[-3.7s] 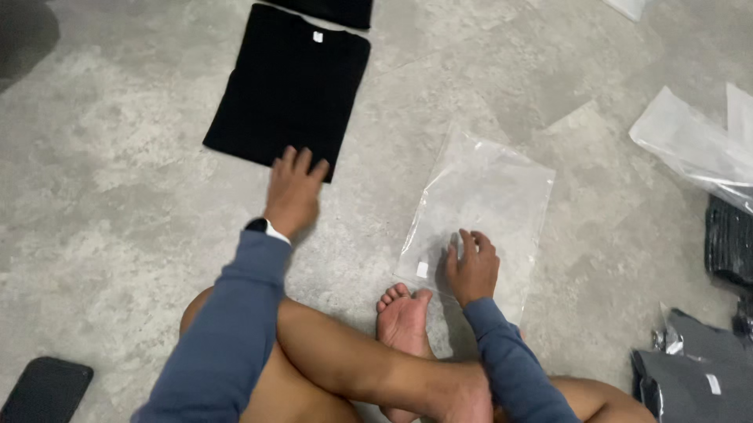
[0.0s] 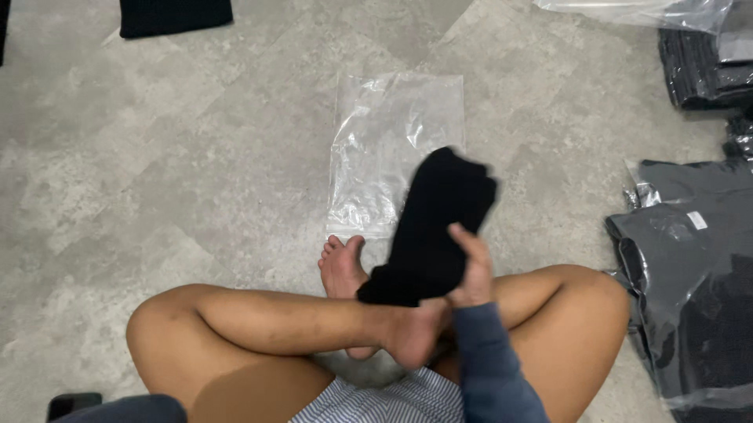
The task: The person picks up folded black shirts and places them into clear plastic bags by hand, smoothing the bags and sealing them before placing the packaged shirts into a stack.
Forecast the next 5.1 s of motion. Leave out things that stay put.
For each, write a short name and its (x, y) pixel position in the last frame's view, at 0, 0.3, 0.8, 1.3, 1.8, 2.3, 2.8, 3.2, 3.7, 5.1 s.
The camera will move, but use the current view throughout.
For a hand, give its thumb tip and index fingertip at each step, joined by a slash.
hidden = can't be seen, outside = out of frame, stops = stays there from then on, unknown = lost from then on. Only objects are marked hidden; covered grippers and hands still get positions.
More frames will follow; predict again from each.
folded black shirt: (435, 229) (558, 216) (542, 206) (449, 256) (424, 234) (407, 198) (394, 152) (391, 157) (382, 156) (379, 142)
clear plastic bag: (391, 153) (397, 153) (401, 130) (403, 116) (432, 198) (414, 162) (392, 133) (387, 141) (383, 145) (382, 134)
left hand: (436, 363)/(416, 357) (383, 223)/(384, 212) (382, 210)/(378, 214) (412, 165)/(411, 167) (462, 257)/(463, 253) (387, 225)/(364, 202) (343, 189)/(304, 181) (407, 271)/(408, 251) (374, 235)/(360, 211) (401, 165)/(394, 136)
right hand: (455, 234)/(448, 228) (571, 226)/(568, 207) (555, 222)/(557, 201) (456, 241)/(450, 234) (450, 220)/(447, 213) (417, 172)/(425, 166) (400, 121)/(409, 127) (402, 181)/(412, 152) (415, 188)/(411, 157) (372, 195)/(361, 188)

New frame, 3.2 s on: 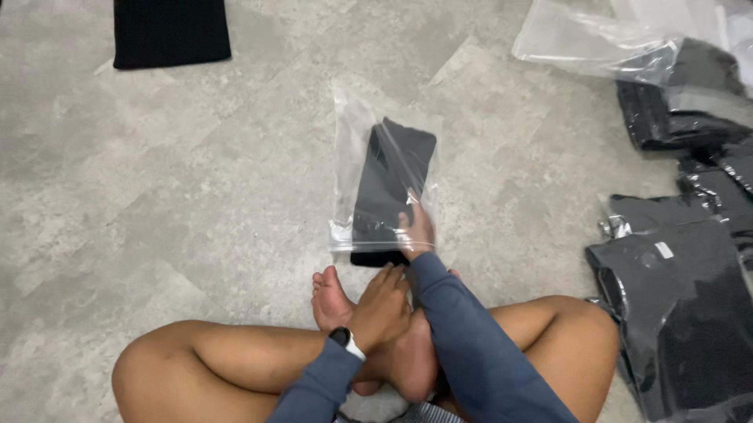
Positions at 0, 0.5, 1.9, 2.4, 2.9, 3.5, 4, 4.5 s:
folded black shirt: (391, 194) (383, 192) (375, 182) (376, 182) (373, 181) (375, 174) (375, 167) (375, 167)
left hand: (412, 308)/(411, 287) (377, 271)/(362, 247) (400, 202)/(393, 174) (395, 165)/(374, 146) (391, 143)/(365, 119) (389, 215)/(387, 185) (375, 248)/(360, 212) (365, 256)/(352, 224)
right hand: (401, 218)/(411, 190) (413, 224)/(409, 194) (380, 234)/(370, 227) (377, 228)/(367, 220) (374, 224)/(367, 220) (380, 234)/(368, 228) (418, 248)/(426, 237) (434, 239)/(449, 232)

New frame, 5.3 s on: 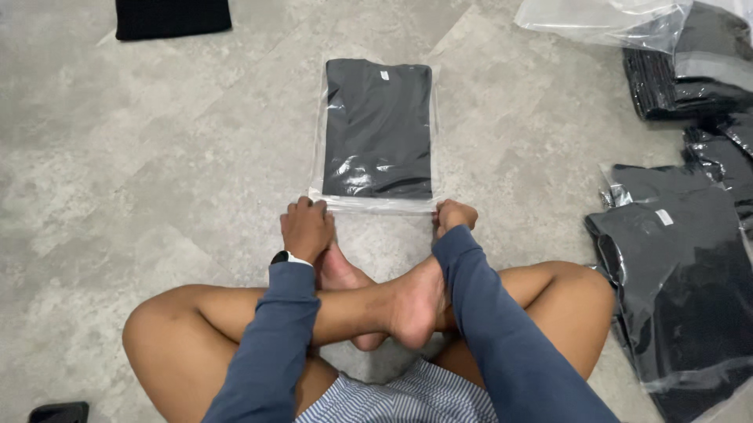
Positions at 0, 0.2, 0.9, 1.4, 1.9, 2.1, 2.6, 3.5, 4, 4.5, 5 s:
folded black shirt: (378, 129) (378, 129) (378, 129) (378, 129) (374, 138) (376, 141) (388, 138) (723, 280) (690, 280) (726, 321) (710, 320)
clear plastic bag: (378, 136) (378, 137) (370, 136) (371, 141) (375, 144) (377, 148) (394, 146) (710, 290) (685, 289) (719, 330) (708, 328)
left hand: (332, 221)/(326, 207) (335, 222)/(322, 214) (349, 225)/(329, 217) (347, 224)/(331, 223) (333, 219)/(320, 220) (333, 215)/(315, 215) (352, 184)/(345, 189) (700, 389)/(687, 383) (654, 240)/(610, 215) (689, 260)/(659, 257) (686, 262)/(662, 253)
right hand: (441, 209)/(443, 210) (436, 209)/(438, 214) (381, 223)/(379, 219) (378, 230)/(386, 223) (439, 207)/(452, 215) (430, 206)/(446, 209) (448, 181)/(459, 182) outside (740, 360)/(725, 379) outside outside

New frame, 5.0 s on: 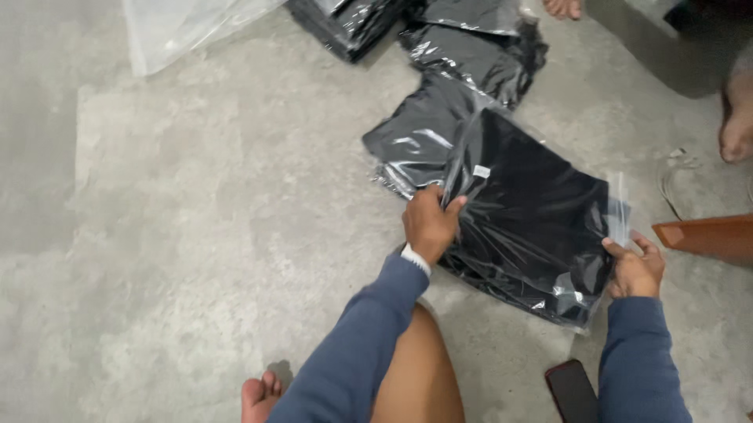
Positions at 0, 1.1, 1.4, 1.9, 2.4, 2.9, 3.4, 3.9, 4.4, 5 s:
folded black shirt: outside outside outside outside outside outside outside outside outside (280, 336)
clear plastic bag: (194, 28) (228, 16) (204, 118) (212, 231) (247, 221) (247, 221) (247, 221) (247, 221) (247, 221) outside
left hand: (463, 206)/(444, 206) (197, 247)/(187, 233) (170, 280)/(158, 256) outside/(136, 420) outside (88, 402)/(104, 407) outside outside outside outside
right hand: (603, 246)/(631, 238) (128, 110)/(141, 86) (162, 232)/(162, 206) (232, 373)/(209, 351) outside outside outside outside outside (247, 382)/(228, 371)

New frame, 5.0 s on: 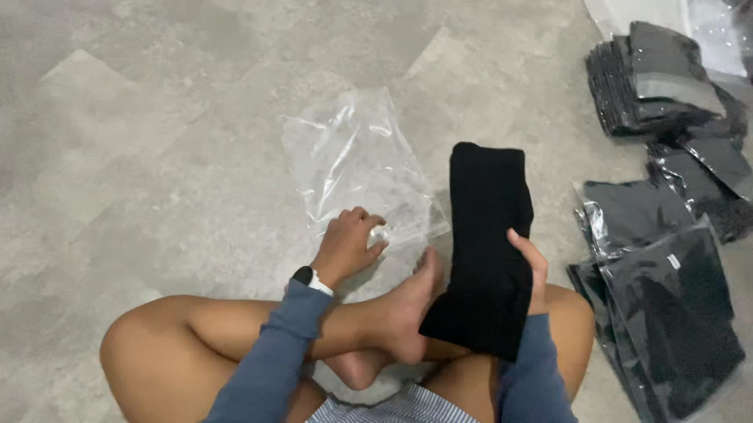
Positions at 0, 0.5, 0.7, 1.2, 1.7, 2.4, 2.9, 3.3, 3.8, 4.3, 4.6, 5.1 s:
folded black shirt: (485, 249) (452, 270) (448, 269) (424, 288) (400, 289) (372, 242) (371, 222) (347, 181) (351, 194) (347, 190) (343, 191) (329, 188)
clear plastic bag: (362, 174) (362, 167) (351, 170) (341, 179) (364, 173) (377, 215) (357, 192) (324, 159) (338, 180) (336, 182) (332, 183) (326, 183)
left hand: (386, 251)/(384, 229) (362, 242)/(365, 236) (374, 233)/(370, 233) (365, 228)/(361, 222) (393, 223)/(391, 211) (341, 259)/(298, 220) (352, 269)/(321, 225) (304, 229)/(265, 213) (380, 300)/(380, 279) (348, 280)/(341, 278) (371, 286)/(361, 249) (316, 250)/(307, 226)
right hand: (491, 249)/(473, 237) (487, 262)/(473, 256) (479, 266)/(464, 261) (441, 280)/(435, 264) (406, 273)/(405, 250) (393, 220)/(400, 222) (375, 201)/(384, 162) (319, 159)/(331, 132) (347, 227)/(358, 202) (343, 241)/(358, 227) (341, 254)/(356, 229) (324, 273)/(329, 271)

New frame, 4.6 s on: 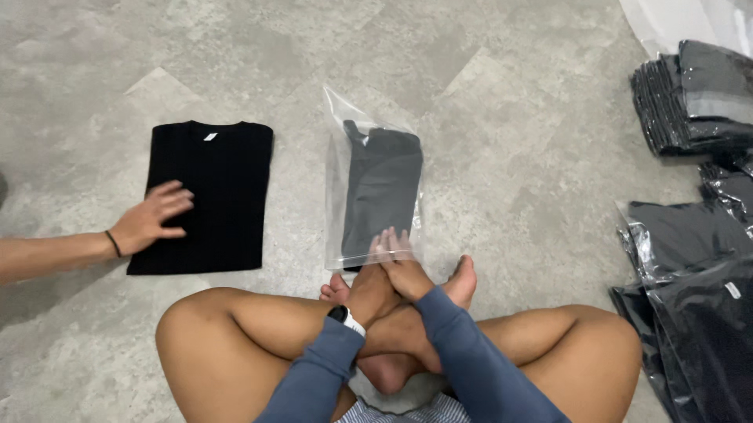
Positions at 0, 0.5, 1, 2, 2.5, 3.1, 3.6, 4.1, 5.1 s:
folded black shirt: (381, 196) (370, 192) (363, 190) (358, 184) (357, 185) (355, 174) (355, 165) (341, 201) (377, 167)
clear plastic bag: (374, 186) (368, 186) (364, 189) (357, 175) (360, 174) (362, 163) (362, 158) (343, 201) (376, 174)
left hand: (406, 288)/(398, 251) (353, 250)/(346, 226) (392, 230)/(351, 193) (379, 153)/(345, 135) (392, 154)/(376, 132) (403, 141)/(389, 117) (398, 143)/(399, 118) (344, 227)/(328, 198) (351, 229)/(355, 202)
right hand: (377, 255)/(393, 233) (361, 271)/(365, 270) (356, 267)/(350, 252) (394, 229)/(386, 224) (354, 222)/(348, 214) (361, 220)/(353, 208) (362, 221)/(364, 203) (380, 238)/(381, 225) (432, 228)/(438, 223)

